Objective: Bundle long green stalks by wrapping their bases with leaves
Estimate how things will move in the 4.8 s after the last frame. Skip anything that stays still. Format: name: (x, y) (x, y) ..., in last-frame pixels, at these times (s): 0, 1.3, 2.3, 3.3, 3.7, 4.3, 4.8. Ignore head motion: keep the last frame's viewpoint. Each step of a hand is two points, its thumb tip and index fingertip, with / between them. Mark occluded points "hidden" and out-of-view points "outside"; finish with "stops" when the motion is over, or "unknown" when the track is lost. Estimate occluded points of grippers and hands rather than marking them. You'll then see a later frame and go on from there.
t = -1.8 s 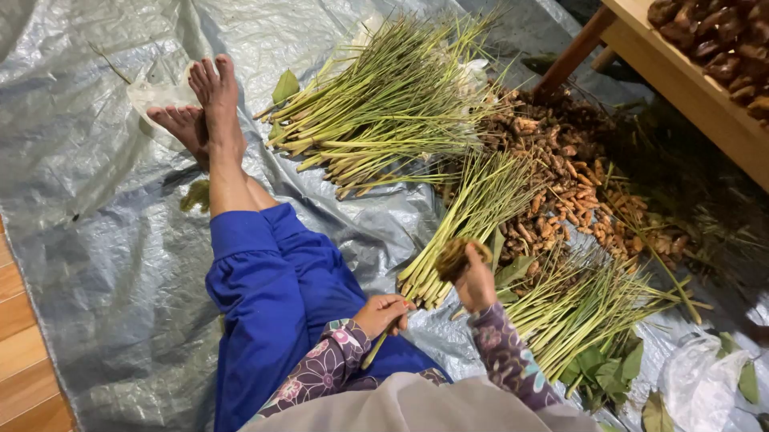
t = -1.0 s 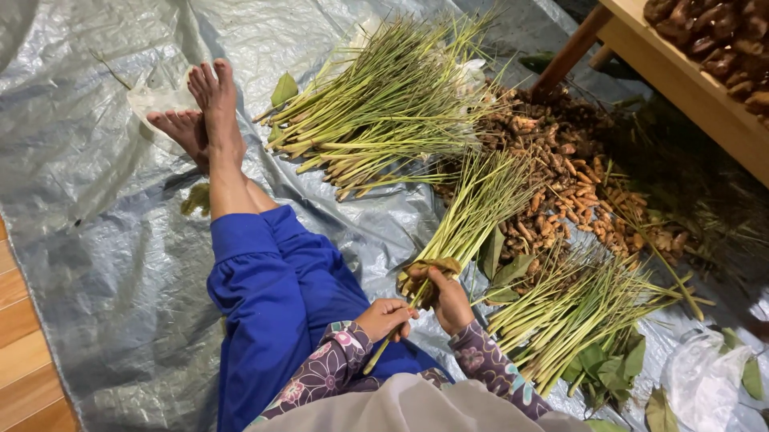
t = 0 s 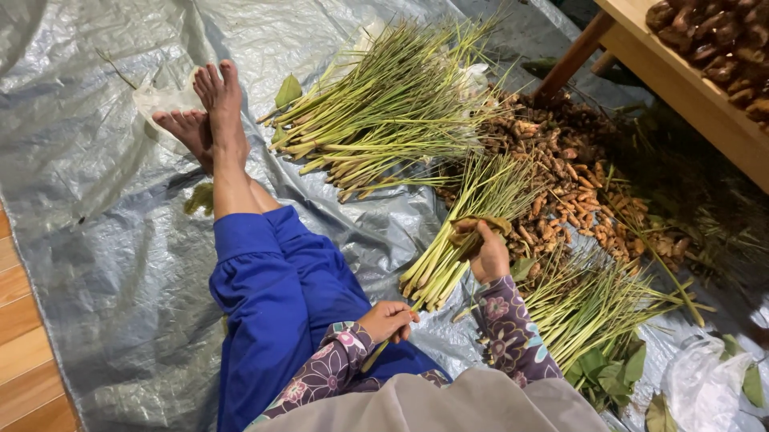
olive-brown cloth: (478, 232) (539, 191) (414, 287) (465, 234) (486, 213) (514, 191) (554, 199)
lemongrass stalk: (437, 284) (440, 282) (430, 278) (433, 278) (434, 276) (435, 276) (426, 271)
right hand: (484, 221)/(462, 226) (554, 181)/(541, 179) (413, 284)/(394, 290) (473, 225)/(461, 225) (497, 204)/(485, 201) (526, 183)/(509, 183) (555, 195)/(546, 187)

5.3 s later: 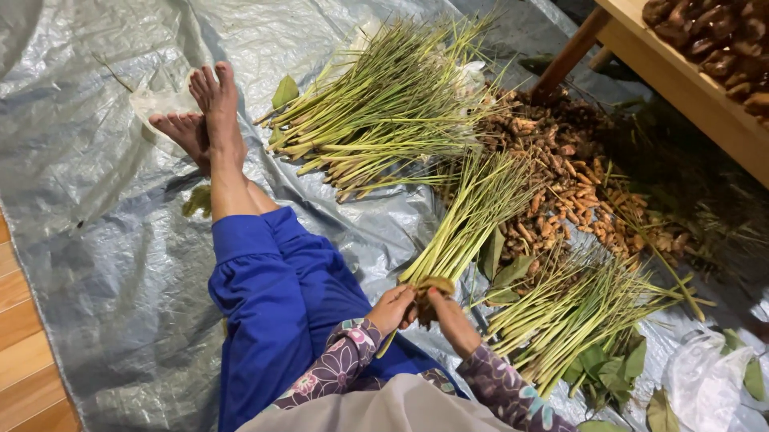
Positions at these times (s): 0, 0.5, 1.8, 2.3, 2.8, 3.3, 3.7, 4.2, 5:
olive-brown cloth: (430, 293) (445, 265) (454, 275) (433, 307) (450, 278) (439, 306) (431, 297) (448, 273) (446, 276)
lemongrass stalk: (437, 266) (449, 267) (455, 275) (446, 282) (450, 278) (445, 285) (444, 285) (453, 270) (457, 259)
left hand: (225, 82)/(223, 70) (425, 304)/(426, 314) (426, 321)/(430, 326) (422, 314)/(420, 317) (427, 321)/(427, 323) (421, 316)/(418, 316) (425, 320)/(420, 322) (424, 316)/(430, 324) (423, 308)/(428, 308)
right hand: (412, 285)/(410, 307) (449, 262)/(440, 258) (452, 270)/(438, 274) (416, 310)/(412, 324) (446, 275)/(434, 277) (430, 274)/(429, 295) (425, 291)/(416, 301) (451, 265)/(434, 272) (450, 268)/(432, 275)

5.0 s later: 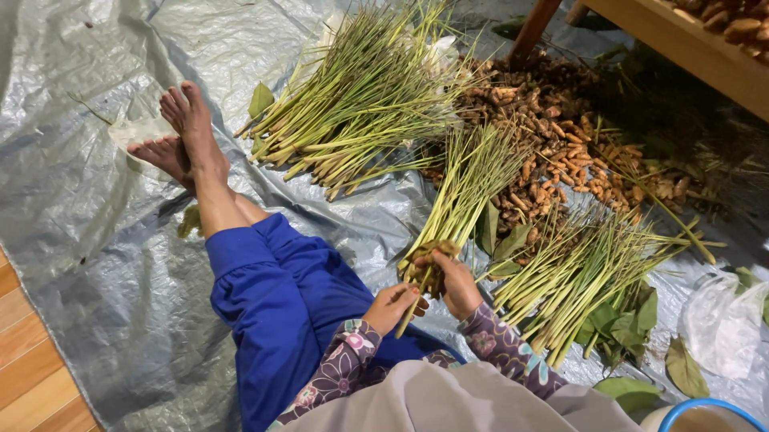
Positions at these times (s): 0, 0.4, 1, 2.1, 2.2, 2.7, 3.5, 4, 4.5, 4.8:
olive-brown cloth: (433, 258) (437, 254) (447, 241) (500, 190) (504, 187) (523, 176) (433, 292) (462, 237) (464, 256) (476, 300)
lemongrass stalk: (443, 240) (443, 250) (441, 262) (444, 259) (444, 260) (445, 263) (446, 253) (455, 214) hidden hidden
left hand: (418, 293)/(423, 292) (418, 295)/(422, 299) (415, 302)/(418, 307) (409, 308)/(408, 314) (408, 308)/(409, 313) (407, 309)/(407, 314) (411, 300)/(415, 301) (387, 286)/(388, 276) (378, 281)/(381, 272) (380, 279)/(382, 270)
right hand: (436, 250)/(419, 259) (436, 245)/(422, 252) (448, 232)/(436, 238) (503, 179)/(490, 186) (508, 175)/(495, 181) (527, 166)/(514, 172) (421, 279)/(419, 296) (447, 231)/(451, 238) (455, 252)/(457, 254) (472, 287)/(472, 296)

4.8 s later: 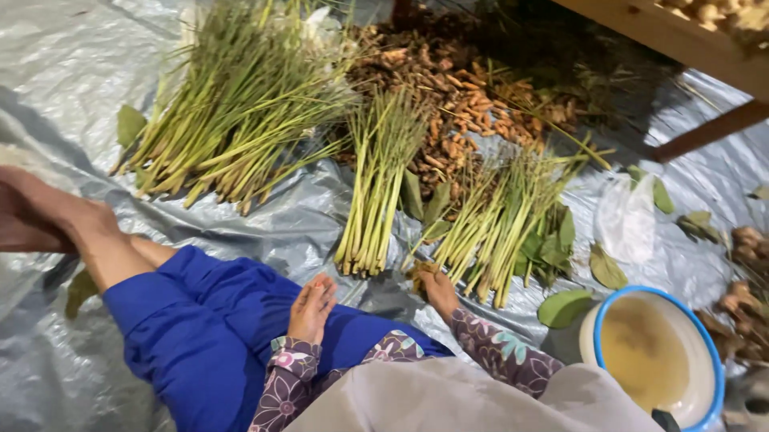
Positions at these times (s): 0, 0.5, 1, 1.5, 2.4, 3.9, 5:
olive-brown cloth: (421, 275) (485, 265) (491, 259) (493, 256) (362, 284) (375, 223) (323, 257)
lemongrass stalk: hidden hidden hidden (517, 236) (371, 225) (350, 190) (346, 201)
left hand: (322, 287)/(323, 276) (317, 292)/(323, 282) (325, 295)/(330, 285) (325, 296)/(331, 286) (363, 301)/(365, 298) (357, 279)/(358, 264) (362, 284)/(359, 278)
right hand: (412, 265)/(417, 271) (488, 256)/(490, 262) (488, 254)/(493, 264) (493, 246)/(489, 251) (361, 280)/(366, 283) (391, 208)/(381, 204) (324, 263)/(327, 267)

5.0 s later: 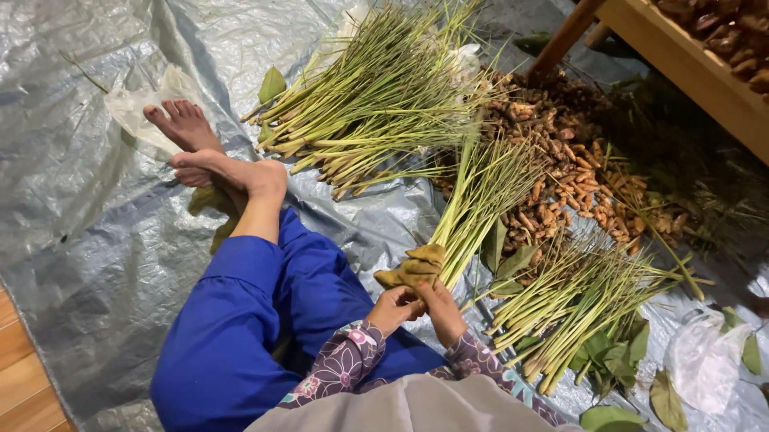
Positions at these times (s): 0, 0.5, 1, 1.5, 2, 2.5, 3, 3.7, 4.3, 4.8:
olive-brown cloth: (415, 268) (425, 265) (432, 261) (430, 268) (418, 274) (420, 274) (433, 265) (421, 275) (430, 265) (447, 254)
lemongrass stalk: (449, 222) (463, 228) (465, 236) (443, 228) (442, 224) (454, 223) (464, 236) (453, 250) (454, 251) (458, 259)
left hand: (425, 304)/(422, 297) (429, 311)/(424, 302) (429, 314)/(431, 306) (424, 300)/(423, 295) (420, 305)/(423, 302) (428, 306)/(426, 302) (429, 311)/(428, 302) (430, 311)/(433, 304) (429, 313)/(430, 307) (430, 320)/(431, 315)
right hand: (414, 274)/(413, 278) (434, 268)/(431, 277) (442, 256)/(438, 263) (443, 287)/(440, 284) (419, 285)/(425, 281) (430, 277)/(424, 279) (442, 256)/(436, 258) (437, 270)/(429, 272) (443, 256)/(437, 262) (463, 246)/(456, 247)

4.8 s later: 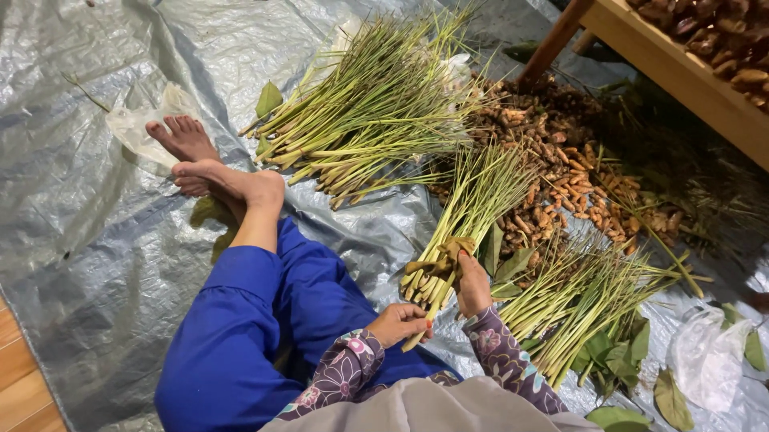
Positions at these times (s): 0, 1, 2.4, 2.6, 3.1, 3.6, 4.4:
olive-brown cloth: (445, 258) (431, 266) (475, 230) (482, 220) (502, 206) (515, 189) (500, 226)
lemongrass stalk: (455, 263) (440, 280) (447, 277) (447, 278) (450, 277) (448, 274) (434, 267)
left hand: (430, 324)/(431, 320) (424, 316)/(428, 308) (426, 316)/(429, 310) (426, 316)/(429, 310) (423, 314)/(425, 310) (421, 314)/(424, 310) (414, 301)/(417, 295)
right hand: (460, 250)/(454, 250) (444, 256)/(437, 261) (492, 224)/(486, 227) (496, 213)/(491, 213) (518, 205)/(513, 203) (534, 182)/(534, 183) (525, 214)/(508, 216)

